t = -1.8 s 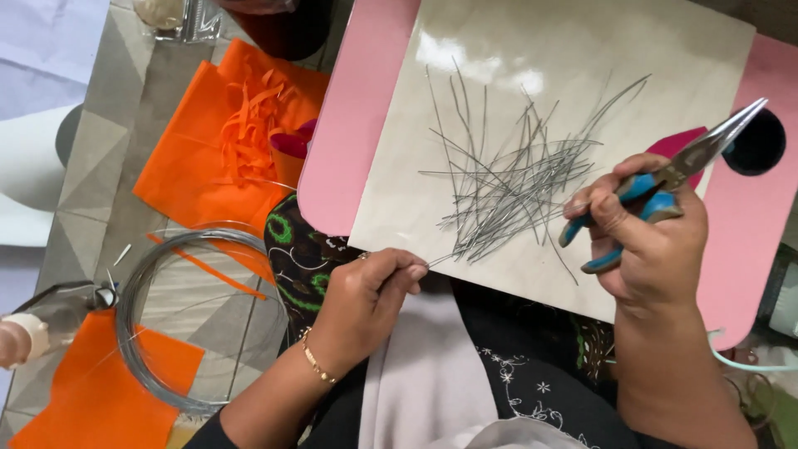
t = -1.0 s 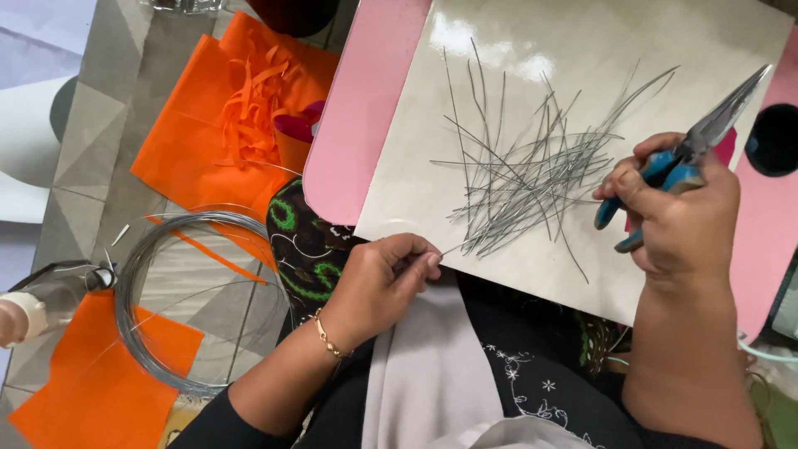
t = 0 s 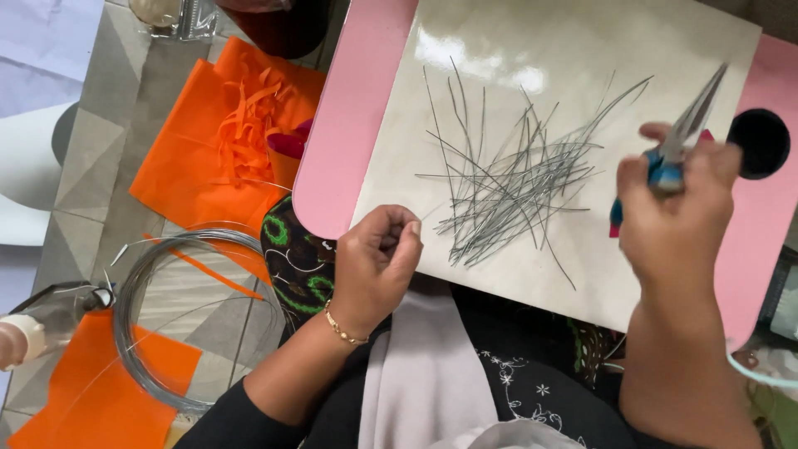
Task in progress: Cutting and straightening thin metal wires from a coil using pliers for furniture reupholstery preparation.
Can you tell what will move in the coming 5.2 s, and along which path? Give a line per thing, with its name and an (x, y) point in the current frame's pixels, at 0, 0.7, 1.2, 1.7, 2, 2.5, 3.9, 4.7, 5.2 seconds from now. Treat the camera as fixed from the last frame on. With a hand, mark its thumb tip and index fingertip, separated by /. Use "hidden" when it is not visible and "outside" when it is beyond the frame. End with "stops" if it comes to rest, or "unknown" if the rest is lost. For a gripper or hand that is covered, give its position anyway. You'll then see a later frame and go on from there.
blue-handled needle-nose pliers: (670, 153) (478, 268) (471, 264) (476, 267) (479, 267) (557, 235) (441, 319) (427, 326) (427, 327)
thin metal wire strand: (505, 178) (515, 193) (543, 217) (553, 211) (556, 209) (490, 266) (425, 243) (417, 259) (408, 254)
left hand: (414, 230)/(418, 230) (423, 248)/(427, 246) (448, 271)/(448, 271) (448, 271)/(449, 273) (449, 272)/(449, 272) (402, 309)/(422, 308) (413, 256)/(427, 252) (410, 268)/(427, 260) (406, 269)/(417, 261)
right hand: (636, 163)/(658, 153) (467, 300)/(460, 271) (457, 297)/(454, 257) (464, 294)/(470, 255) (468, 289)/(478, 262) (512, 271)/(527, 245) (443, 314)/(442, 292) (427, 347)/(413, 290) (455, 320)/(444, 307)

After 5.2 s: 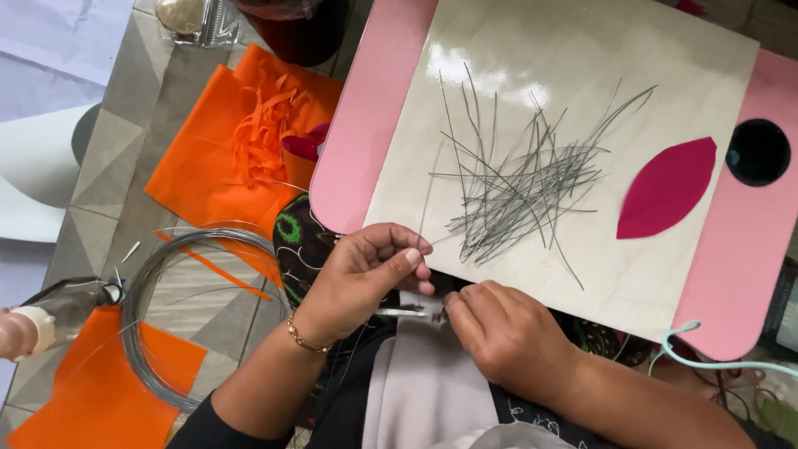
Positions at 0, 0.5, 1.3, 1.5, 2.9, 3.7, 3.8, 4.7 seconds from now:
blue-handled needle-nose pliers: (435, 314) (537, 298) (657, 234) (683, 250) (730, 159) (669, 125) (655, 138) (655, 236)
thin metal wire strand: (418, 243) (422, 221) (524, 249) (540, 262) (542, 194) (515, 172) (516, 170) (522, 104)
left hand: (415, 257)/(426, 251) (391, 249)/(407, 241) (441, 290)/(467, 271) (454, 301)/(478, 281) (452, 237)/(453, 232) (431, 212)/(435, 212) (428, 210)/(432, 210) (413, 191)/(413, 193)
right hand: (462, 308)/(452, 295) (498, 324)/(499, 312) (583, 240)/(622, 211) (605, 255)/(650, 225) (659, 147)/(716, 136) (621, 125)/(645, 112) (626, 134)/(629, 120) (699, 257)/(611, 194)

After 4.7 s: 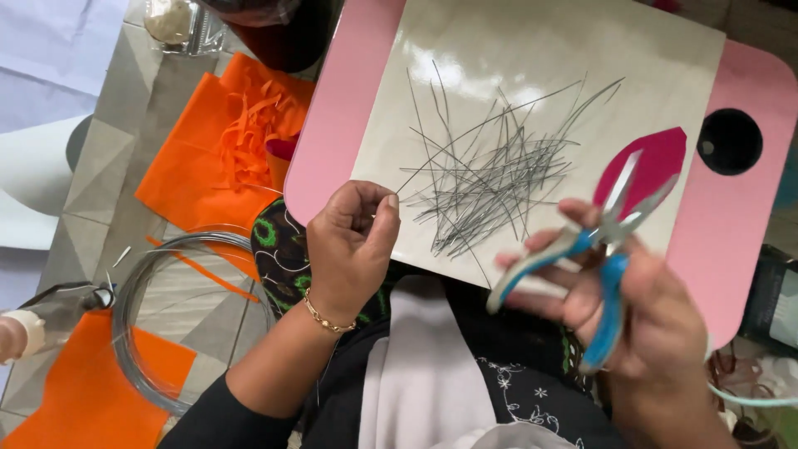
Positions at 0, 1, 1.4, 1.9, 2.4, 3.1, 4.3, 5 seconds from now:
blue-handled needle-nose pliers: (602, 239) (475, 259) (471, 264) (473, 268) (479, 268) (499, 271) (578, 271) (577, 256)
thin metal wire strand: (486, 122) (502, 191) (544, 189) (557, 202) (570, 201) (583, 205) (595, 205) (591, 189)
left hand: (391, 204)/(392, 206) (424, 243)/(427, 247) (445, 251)/(448, 256) (445, 257)/(451, 261) (444, 262)/(452, 265) (434, 302)/(455, 292) (582, 185)/(618, 161) (577, 194)/(609, 161)
right hand: (639, 257)/(564, 201) (476, 301)/(459, 264) (455, 305)/(457, 279) (454, 293)/(473, 289) (456, 297)/(497, 244) (497, 293)/(505, 276) (600, 297)/(594, 287) (595, 282)/(601, 283)

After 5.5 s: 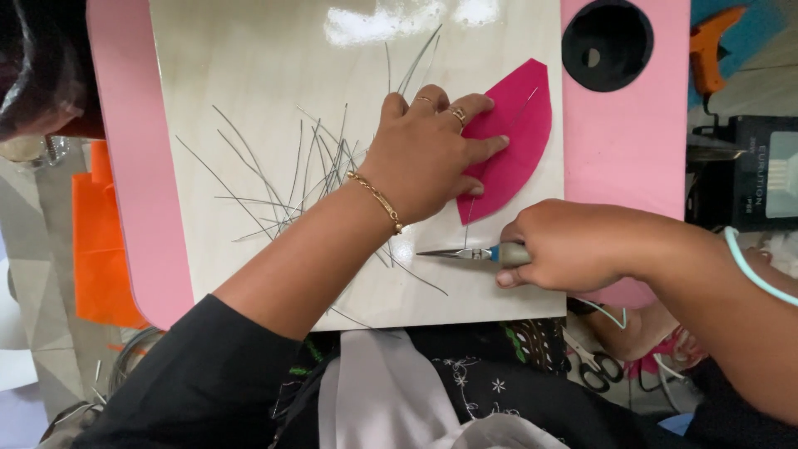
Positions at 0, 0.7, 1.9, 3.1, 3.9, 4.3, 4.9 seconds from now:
blue-handled needle-nose pliers: (490, 253) (488, 256) (454, 339) outside outside (660, 372) (682, 388)
thin metal wire strand: (484, 168) (489, 168) (362, 264) hidden hidden hidden hidden
bunch of magenta fabric scraps: hidden hidden hidden outside (293, 285) (263, 267) (262, 259)
left hand: (473, 184)/(497, 140) (472, 191)/(495, 147) (347, 277)/(355, 252) outside (223, 309)/(219, 303) (256, 323)/(268, 309) (266, 296)/(255, 279)
right hand: (511, 280)/(528, 275) (500, 286)/(543, 277) (454, 368)/(453, 302) outside/(555, 426) outside (601, 377)/(607, 364) (609, 400)/(629, 370)

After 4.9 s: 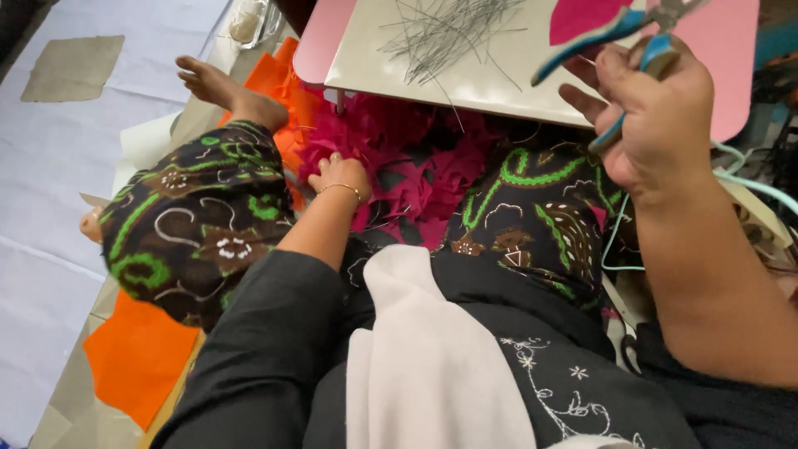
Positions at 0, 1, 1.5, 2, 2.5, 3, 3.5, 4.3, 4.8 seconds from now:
blue-handled needle-nose pliers: (648, 22) (536, 184) (515, 169) (533, 175) (538, 175) (521, 190) (505, 185) (513, 165) (507, 141)
bunch of magenta fabric scraps: (368, 156) (421, 200) (421, 200) (415, 212) (355, 164) hidden hidden (282, 218) (156, 154)
left hand: (357, 184)/(354, 175) (431, 44)/(424, 39) (343, 126)/(339, 122) (416, 231)/(414, 230) (305, 179)/(307, 175) (238, 93)/(233, 93) (231, 68)/(232, 68) (277, 232)/(277, 226) (77, 223)/(93, 203)
right hand: (609, 59)/(621, 33) (513, 206)/(509, 182) (495, 192)/(485, 168) (511, 199)/(502, 180) (516, 199)/(515, 201) (501, 214)/(505, 212) (485, 208)/(482, 186) (492, 190)/(502, 190) (488, 170)/(481, 146)

